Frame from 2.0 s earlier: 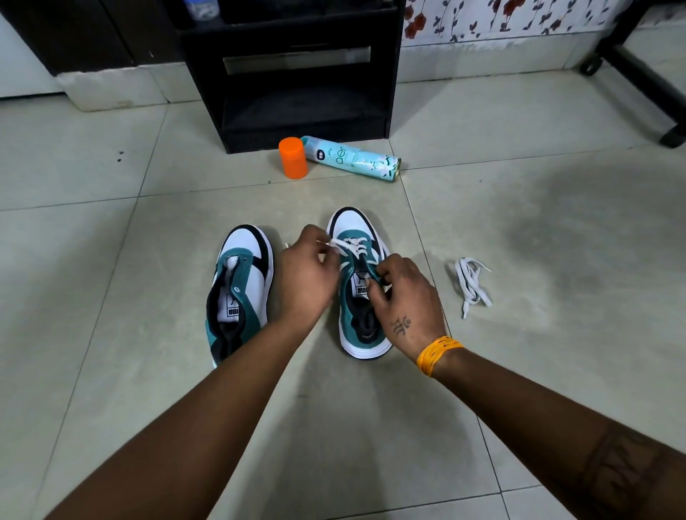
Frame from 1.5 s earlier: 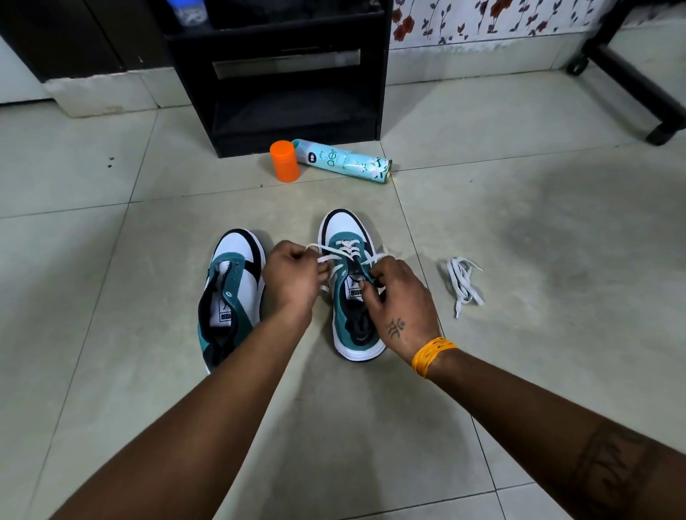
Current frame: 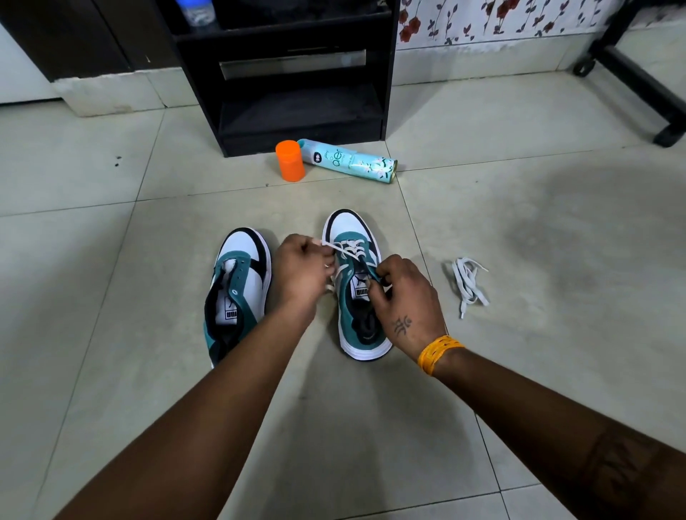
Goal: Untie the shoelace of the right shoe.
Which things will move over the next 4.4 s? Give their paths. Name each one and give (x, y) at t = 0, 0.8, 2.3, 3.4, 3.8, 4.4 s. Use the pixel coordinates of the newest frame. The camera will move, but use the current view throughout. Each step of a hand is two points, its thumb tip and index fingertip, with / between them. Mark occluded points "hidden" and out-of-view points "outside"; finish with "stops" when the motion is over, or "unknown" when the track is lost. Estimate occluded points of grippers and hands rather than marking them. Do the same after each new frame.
left hand: (314, 243)/(322, 247) (347, 240)/(345, 253) (333, 276)/(329, 280) stops
right hand: (372, 281)/(380, 277) (372, 282)/(381, 278) (372, 246)/(373, 240) (376, 250)/(370, 237) (383, 244)/(383, 237) (365, 255)/(362, 243)

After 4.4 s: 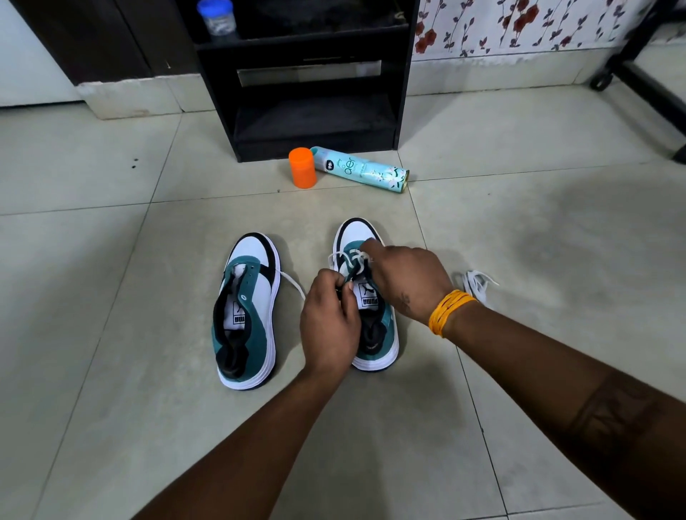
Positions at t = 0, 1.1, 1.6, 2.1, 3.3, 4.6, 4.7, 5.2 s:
white shoelace: (357, 258) (361, 257) (361, 257) (377, 256) (359, 256) (369, 257) stops
left hand: (343, 285)/(339, 289) (353, 289)/(341, 292) (337, 285)/(330, 295) (353, 263)/(363, 259) (343, 248)/(348, 248) (374, 260)/(369, 255) (371, 259)/(370, 252) (367, 256)/(369, 256)
right hand: (374, 265)/(372, 252) (365, 286)/(388, 279) (389, 280)/(401, 292) (380, 287)/(396, 296) stops

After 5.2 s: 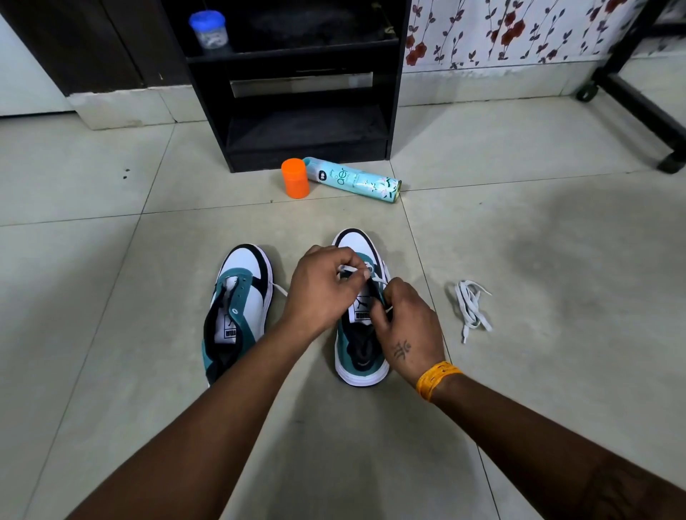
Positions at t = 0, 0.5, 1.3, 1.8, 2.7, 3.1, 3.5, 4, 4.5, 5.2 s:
white shoelace: (362, 271) (357, 269) (352, 270) (352, 270) (343, 270) (355, 270) (361, 268) (361, 268) (362, 269) (355, 268)
left hand: (359, 268)/(362, 268) (332, 274)/(343, 244) (326, 266)/(335, 264) (323, 267)/(334, 262) (338, 297)/(335, 296) stops
right hand: (377, 300)/(390, 305) (375, 298)/(389, 305) (375, 298)/(390, 304) (374, 298)/(389, 305) (362, 273)/(353, 264) (377, 260)/(375, 255) (388, 255)/(387, 257) (394, 250)/(394, 248) (399, 251)/(397, 251) (364, 272)/(359, 256)

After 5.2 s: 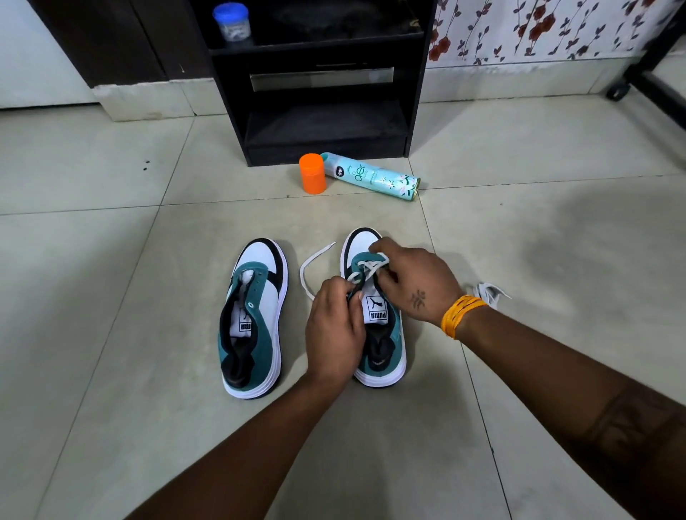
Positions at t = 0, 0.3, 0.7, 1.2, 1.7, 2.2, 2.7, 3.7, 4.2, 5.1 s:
white shoelace: (372, 266) (377, 264) (375, 265) (370, 266) (379, 265) (374, 263) (374, 263) (364, 260) (361, 257) (340, 251)
left hand: (354, 293)/(350, 296) (353, 294)/(351, 296) (354, 294)/(350, 296) (355, 262)/(354, 268) (355, 261)/(364, 262) (356, 249)/(358, 257) (354, 250)/(356, 257) (355, 249)/(353, 258) (348, 247)/(352, 252) (369, 259)/(365, 262)
right hand: (381, 270)/(376, 254) (407, 254)/(411, 254) (402, 249)/(407, 246) (377, 295)/(393, 278) (385, 299)/(390, 286) stops

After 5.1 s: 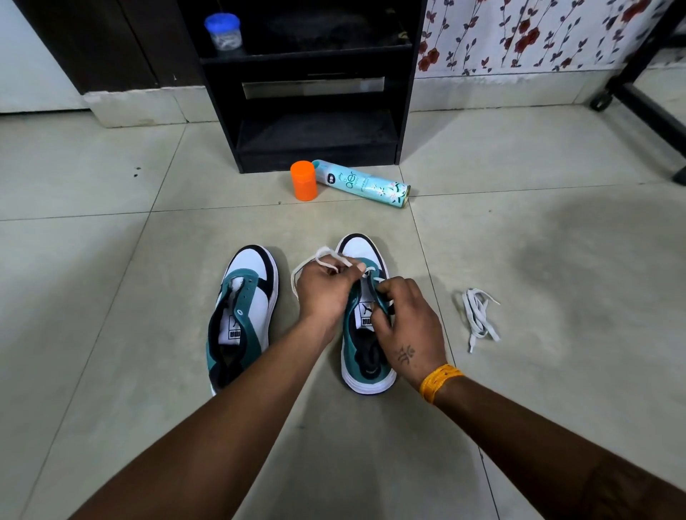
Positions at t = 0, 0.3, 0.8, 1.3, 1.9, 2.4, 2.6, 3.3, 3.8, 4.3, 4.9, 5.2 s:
white shoelace: (330, 257) (325, 266) (323, 263) (296, 265) (309, 274) (323, 277) (329, 274) (332, 278) stops
left hand: (359, 265)/(355, 268) (329, 255)/(331, 262) (323, 249)/(332, 259) (284, 259)/(273, 260) (359, 297)/(345, 290) (342, 299)/(341, 302) stops
right hand: (377, 309)/(380, 293) (377, 309)/(380, 292) (377, 308)/(381, 293) (378, 307)/(383, 293) (383, 267)/(382, 267) (376, 257)/(379, 262) (377, 263)/(374, 255) (381, 262)/(385, 254) (383, 264)/(382, 252) (382, 266)/(382, 253) (403, 267)/(405, 260) (376, 265)/(371, 250)

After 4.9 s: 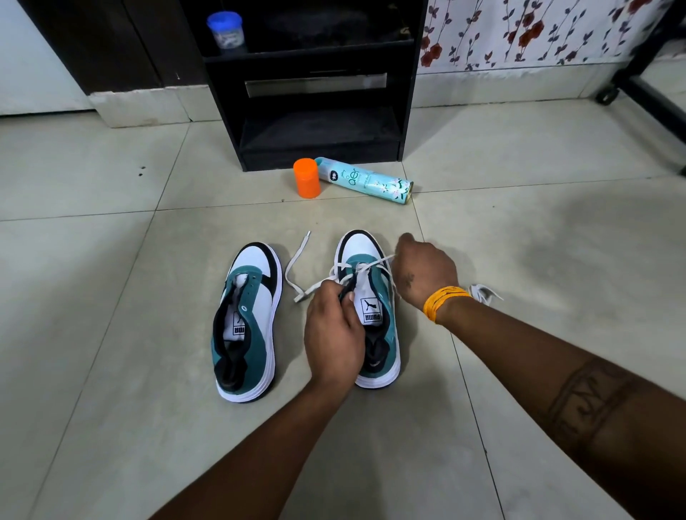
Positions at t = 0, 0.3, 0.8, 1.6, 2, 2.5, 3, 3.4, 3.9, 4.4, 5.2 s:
white shoelace: (341, 276) (337, 272) (335, 272) (330, 273) (332, 265) (332, 262) (339, 269) (334, 268) (342, 266) (389, 274) (382, 271)
right hand: (406, 264)/(407, 256) (378, 261)/(373, 246) (378, 263)/(376, 249) (403, 280)/(405, 265) (404, 279)/(405, 268) (400, 278)/(401, 264) (403, 281)/(405, 267) (395, 276)/(396, 261) (392, 273)/(393, 261) (403, 282)/(407, 270) (395, 274)/(400, 271)

